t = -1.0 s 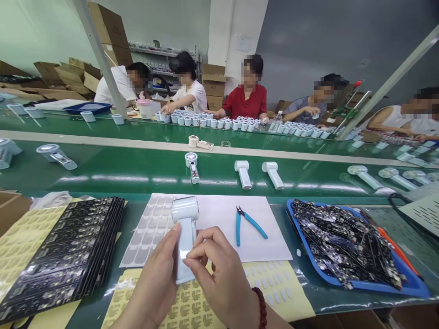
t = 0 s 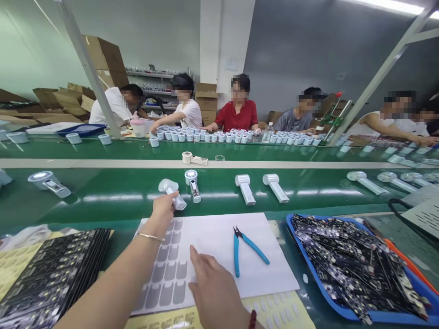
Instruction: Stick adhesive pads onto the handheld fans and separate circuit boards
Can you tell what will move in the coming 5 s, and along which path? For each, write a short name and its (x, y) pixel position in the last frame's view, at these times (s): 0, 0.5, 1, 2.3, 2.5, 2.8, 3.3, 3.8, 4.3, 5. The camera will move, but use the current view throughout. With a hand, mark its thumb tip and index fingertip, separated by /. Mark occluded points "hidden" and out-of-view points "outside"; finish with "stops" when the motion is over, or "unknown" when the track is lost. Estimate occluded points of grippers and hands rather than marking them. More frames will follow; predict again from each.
light blue handheld fan: (193, 185) (197, 182) (186, 200) outside outside outside outside outside outside (167, 297)
left hand: (176, 186)/(175, 188) (198, 181)/(192, 179) (187, 202)/(193, 207) (161, 275)/(160, 275) (162, 275)/(161, 275) (160, 277)/(160, 278) unknown
right hand: (196, 286)/(187, 247) (189, 281)/(178, 249) (192, 275)/(188, 238) outside/(168, 279) outside/(169, 274) outside/(168, 275) outside/(177, 269) outside outside (175, 323)/outside

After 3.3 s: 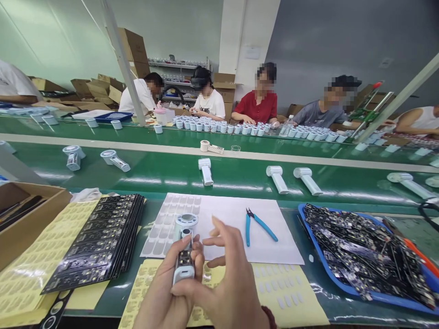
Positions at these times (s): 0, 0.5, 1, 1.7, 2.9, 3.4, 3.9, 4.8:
light blue handheld fan: (185, 249) (192, 265) (193, 260) (198, 238) (190, 168) (194, 172) stops
light blue handheld fan: (115, 160) (115, 160) (115, 160) (115, 160) (115, 160) (129, 149) (145, 135) (189, 250)
right hand: (178, 284)/(202, 226) (226, 279)/(225, 286) (223, 282)/(224, 289) (200, 263)/(202, 268) (210, 256)/(197, 236) unknown

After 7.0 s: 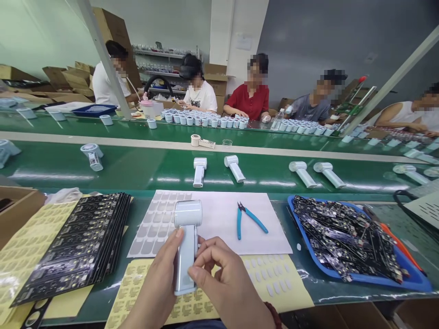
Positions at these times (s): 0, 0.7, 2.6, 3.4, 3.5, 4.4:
light blue handheld fan: (187, 245) (185, 233) (172, 168) stops
light blue handheld fan: (93, 156) (93, 156) hidden (158, 230) (162, 235) (158, 247)
left hand: (185, 228)/(192, 230) (182, 220)/(191, 220) unknown
right hand: (190, 273)/(192, 279) (190, 258)/(192, 263) (195, 201)/(189, 187) (178, 256)/(189, 216) (177, 265)/(187, 223) (170, 270)/(180, 227)

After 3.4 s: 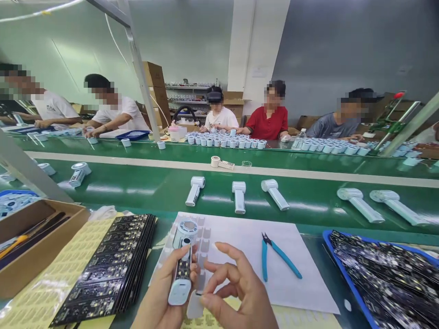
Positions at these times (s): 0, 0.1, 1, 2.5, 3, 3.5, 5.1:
light blue handheld fan: (183, 261) (188, 268) (186, 283) (207, 287) (201, 276) (189, 244) (183, 189)
left hand: (192, 251)/(192, 247) (196, 253)/(194, 252) (197, 260)/(192, 267) (204, 263)/(210, 261) (198, 256)/(203, 250) (197, 245)/(199, 233) unknown
right hand: (204, 298)/(213, 248) (202, 309)/(211, 255) (195, 314)/(204, 261) (210, 326)/outside (207, 306)/(207, 315) (221, 255)/(217, 243) unknown

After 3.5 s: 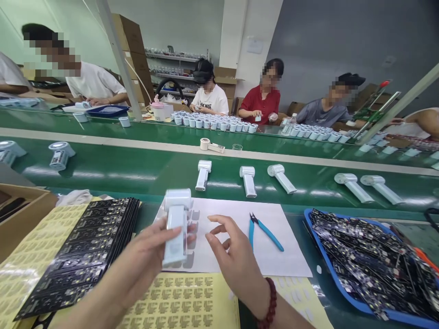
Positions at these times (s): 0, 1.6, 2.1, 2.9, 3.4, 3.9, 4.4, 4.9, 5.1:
light blue handheld fan: (176, 227) (170, 172) stops
light blue handheld fan: (60, 154) hidden (88, 137) (169, 248) (165, 265) (164, 269) (171, 283) stops

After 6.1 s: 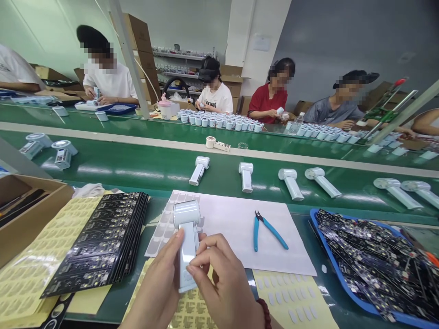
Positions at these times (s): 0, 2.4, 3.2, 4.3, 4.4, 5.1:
light blue handheld fan: (187, 243) (182, 164) stops
light blue handheld fan: (63, 154) (136, 182) (176, 247) (178, 272) (178, 272) (185, 264)
left hand: (186, 231)/(191, 225) (130, 173)/(152, 175) (184, 227)/(183, 229) (195, 273)/(192, 261) (195, 274)/(193, 262) (194, 250)/(194, 242)

